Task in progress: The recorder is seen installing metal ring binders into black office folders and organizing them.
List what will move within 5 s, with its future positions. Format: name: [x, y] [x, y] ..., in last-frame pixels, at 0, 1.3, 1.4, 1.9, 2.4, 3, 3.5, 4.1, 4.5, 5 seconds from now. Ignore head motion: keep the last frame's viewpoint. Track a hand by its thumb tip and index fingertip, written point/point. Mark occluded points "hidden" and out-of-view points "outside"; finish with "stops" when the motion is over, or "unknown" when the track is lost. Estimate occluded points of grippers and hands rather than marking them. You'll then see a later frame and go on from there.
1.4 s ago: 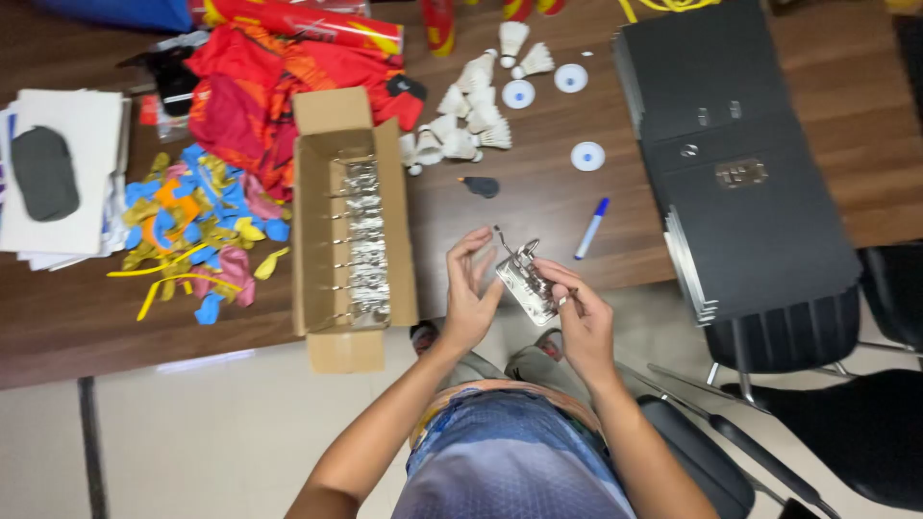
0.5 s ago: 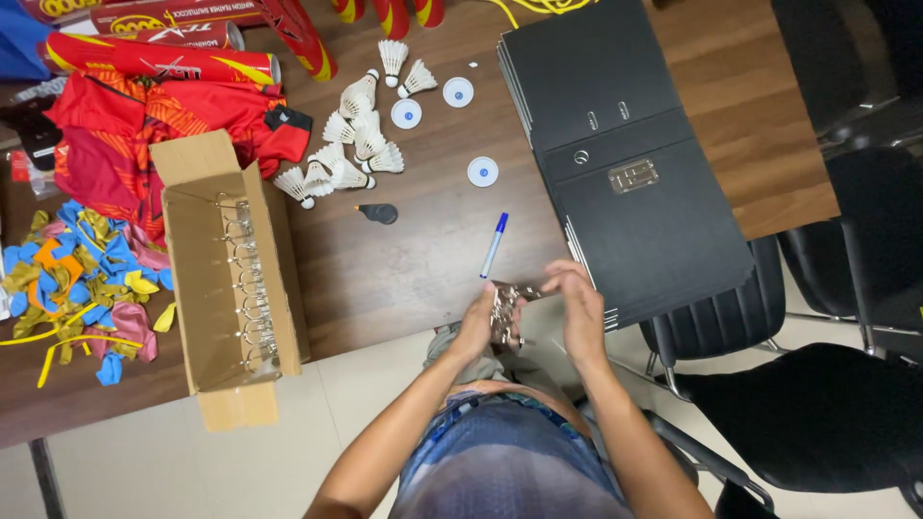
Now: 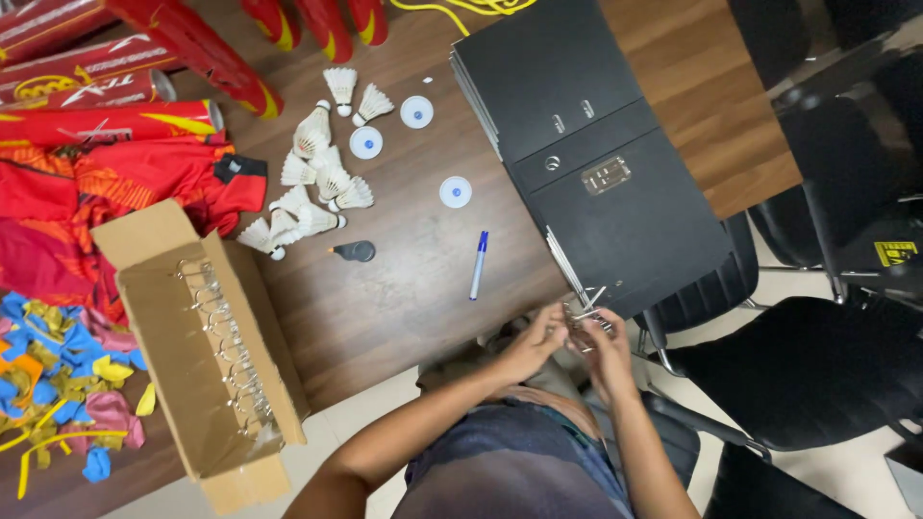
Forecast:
metal lever-arch ring mechanism: [584, 321] [634, 253] [631, 266] [660, 262] [665, 187] [639, 236] [617, 266] [517, 279] [527, 281] [526, 266]
open black office folder: [591, 148] [555, 152] [549, 155] [501, 180] [496, 192] [495, 231] stops
stack of flat black folders: [587, 156] [556, 161] [551, 164] [498, 186] [491, 196] [494, 232] stops
blue and white pen: [479, 265] [479, 265] [474, 257] [367, 247] [332, 295] hidden hidden hidden hidden hidden
left hand: [563, 329]/[565, 308] [498, 306]/[484, 286] [482, 305]/[470, 282] [372, 276]/[371, 259] [394, 320]/[363, 331] [380, 336]/[356, 330] [456, 311]/[443, 279] [468, 301]/[440, 267] [463, 300]/[434, 267] [470, 302]/[442, 267]
right hand: [591, 326]/[599, 312] [644, 239]/[648, 233] [645, 251]/[637, 242] [643, 245]/[631, 254] [652, 143]/[655, 121] [643, 215]/[644, 212] [641, 237]/[641, 263] [541, 283]/[527, 274] [548, 301]/[536, 297] [529, 277]/[532, 289]

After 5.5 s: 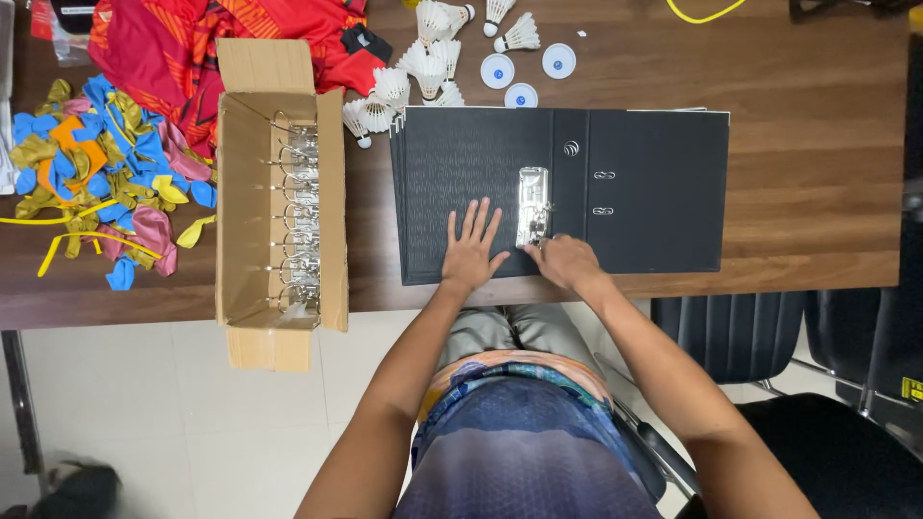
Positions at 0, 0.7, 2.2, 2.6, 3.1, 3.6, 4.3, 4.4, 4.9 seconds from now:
left hand: [509, 254]/[497, 208] [508, 254]/[497, 207] [509, 256]/[498, 210] [508, 256]/[497, 209] [518, 258]/[523, 230] [525, 259]/[517, 217] [511, 270]/[509, 220] [509, 266]/[506, 220] [521, 220]/[530, 212]
right hand: [526, 248]/[546, 260] [538, 254]/[533, 247] [526, 257]/[556, 277] [526, 257]/[557, 274] [528, 258]/[542, 248] [548, 250]/[547, 248] [525, 247]/[515, 256] [517, 240]/[516, 234] [569, 247]/[565, 220]

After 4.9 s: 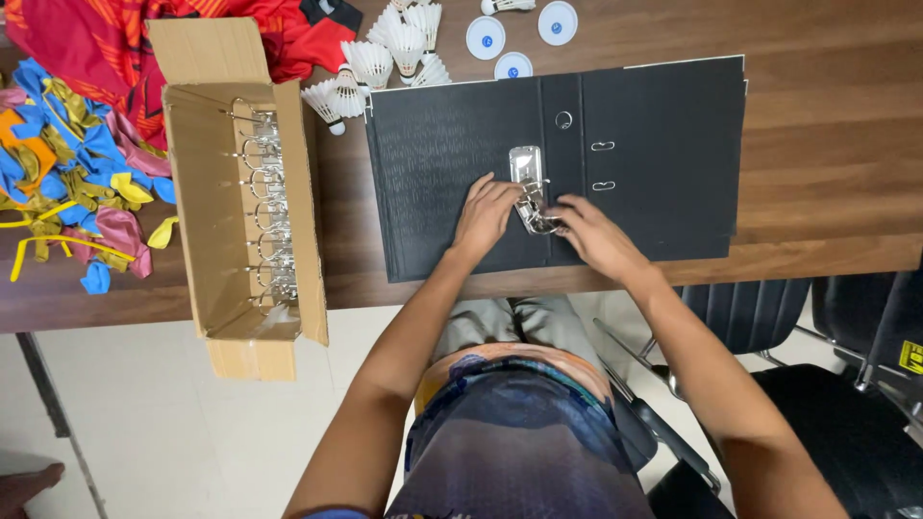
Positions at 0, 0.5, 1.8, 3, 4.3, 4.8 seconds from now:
metal lever-arch ring mechanism: [537, 209] [529, 224] [522, 173] [527, 213] [533, 215] [524, 221]
left hand: [510, 204]/[520, 195] [509, 217]/[505, 187] [506, 224]/[494, 183] [504, 223]/[494, 182] [529, 248]/[540, 246] [536, 255]/[542, 247]
right hand: [562, 233]/[557, 204] [539, 259]/[532, 248] [526, 208]/[519, 198] [539, 247]/[527, 237] [568, 218]/[566, 201] [556, 259]/[541, 246]

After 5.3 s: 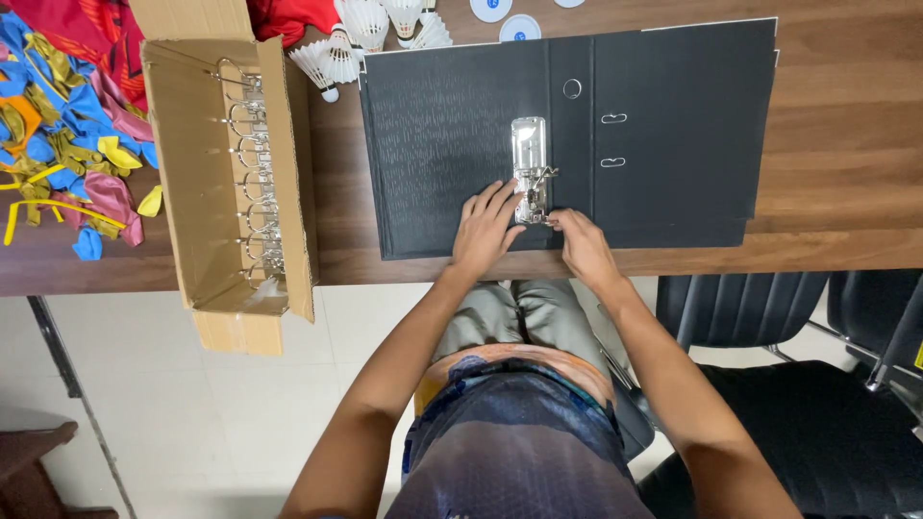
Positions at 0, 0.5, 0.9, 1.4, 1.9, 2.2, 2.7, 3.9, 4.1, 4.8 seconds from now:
metal lever-arch ring mechanism: [534, 196] [533, 190] [533, 183] [535, 179] [532, 174] [539, 171] [535, 171] [519, 191] [512, 182] [504, 167]
open black office folder: [573, 141] [569, 126] [567, 122] [568, 120] [558, 118] [566, 115] [563, 113] [543, 102] stops
left hand: [522, 228]/[520, 192] [522, 221]/[520, 188] [524, 217]/[515, 180] [525, 216]/[505, 173] [518, 217]/[499, 166] [518, 222]/[501, 136] [516, 217]/[499, 132] [506, 216]/[499, 178] [515, 214]/[500, 186] [495, 191]/[490, 196]
right hand: [571, 229]/[551, 217] [544, 223]/[548, 215] [545, 206]/[557, 208] [544, 207]/[551, 205] [554, 200]/[554, 190] [563, 190]/[555, 183] [542, 201]/[557, 186] [549, 170]/[537, 164] [525, 151]/[531, 143] [511, 203]/[512, 181]

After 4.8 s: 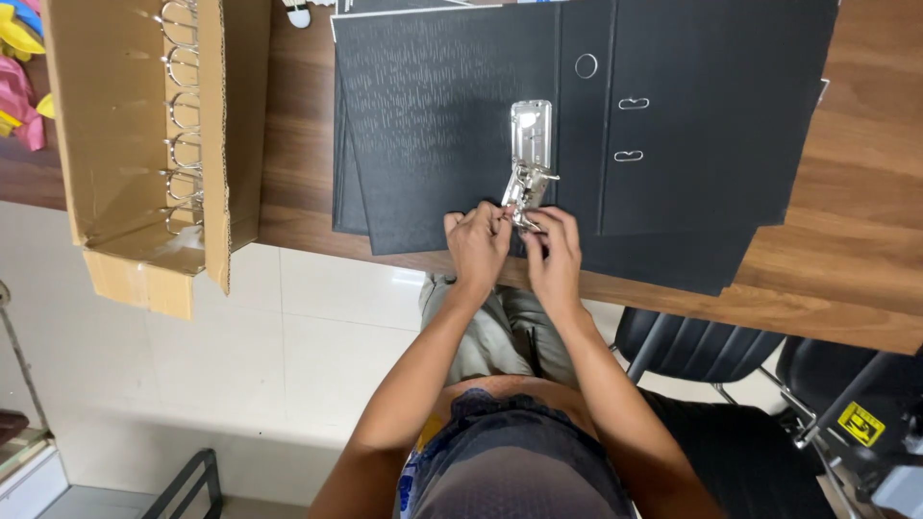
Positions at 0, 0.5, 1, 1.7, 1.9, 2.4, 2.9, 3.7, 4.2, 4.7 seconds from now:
metal lever-arch ring mechanism: [525, 193] [526, 189] [525, 199] [526, 190] [525, 187] [524, 177] [518, 158] [509, 141] [508, 148] [515, 167]
open black office folder: [581, 124] [581, 124] [581, 124] [574, 114] [574, 117] [568, 112] [563, 114] [556, 110] [559, 119] [561, 128]
left hand: [508, 215]/[502, 219] [521, 219]/[500, 161] [528, 225]/[501, 159] [516, 213]/[500, 156] [515, 211]/[500, 157] [522, 215]/[482, 139] [519, 212]/[482, 142] [510, 197]/[473, 133] [513, 200]/[476, 138] [518, 217]/[478, 138]
right hand: [523, 236]/[531, 213] [542, 218]/[536, 205] [543, 225]/[536, 213] [547, 209]/[541, 198] [539, 211]/[535, 200] [547, 201]/[549, 167] [539, 177]/[552, 135] [524, 170]/[545, 110] [530, 176]/[516, 120] [534, 197]/[523, 143]

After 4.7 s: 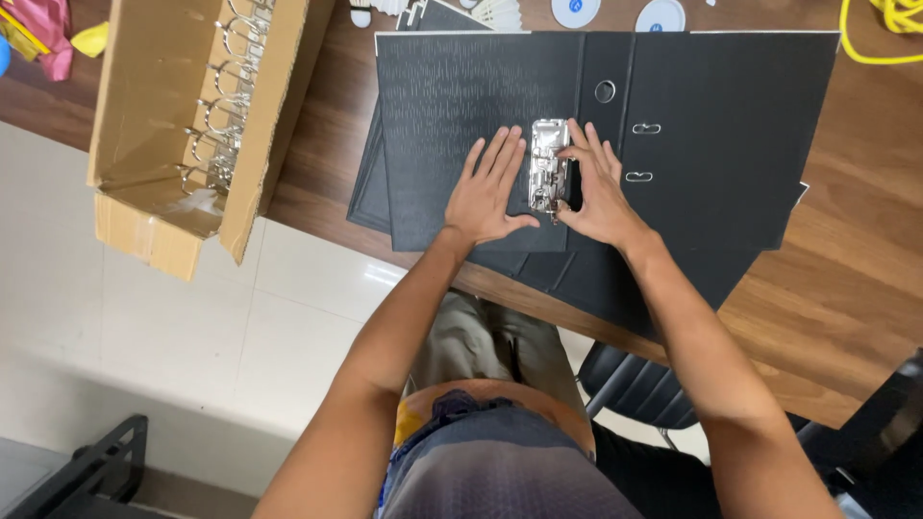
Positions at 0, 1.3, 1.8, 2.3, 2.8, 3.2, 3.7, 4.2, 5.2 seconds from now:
metal lever-arch ring mechanism: [548, 176] [593, 285] [584, 307] [589, 321] [587, 310] [602, 341] [557, 322] [546, 250] [554, 233]
open black office folder: [598, 148] [605, 169] stops
left hand: [540, 226]/[518, 139] [560, 254]/[595, 253] [562, 290]/[597, 272] [561, 302]/[599, 291] [554, 289]/[597, 280] [570, 347]/[580, 321] [539, 316]/[547, 302] [533, 237]/[536, 227] [524, 236]/[516, 157]
right hand: [559, 209]/[562, 154] [599, 306]/[630, 252] [600, 366]/[594, 313] [587, 398]/[605, 332] [581, 378]/[606, 327] [670, 318]/[664, 297] [574, 304]/[573, 277] [535, 320]/[567, 251] [560, 270]/[554, 205]

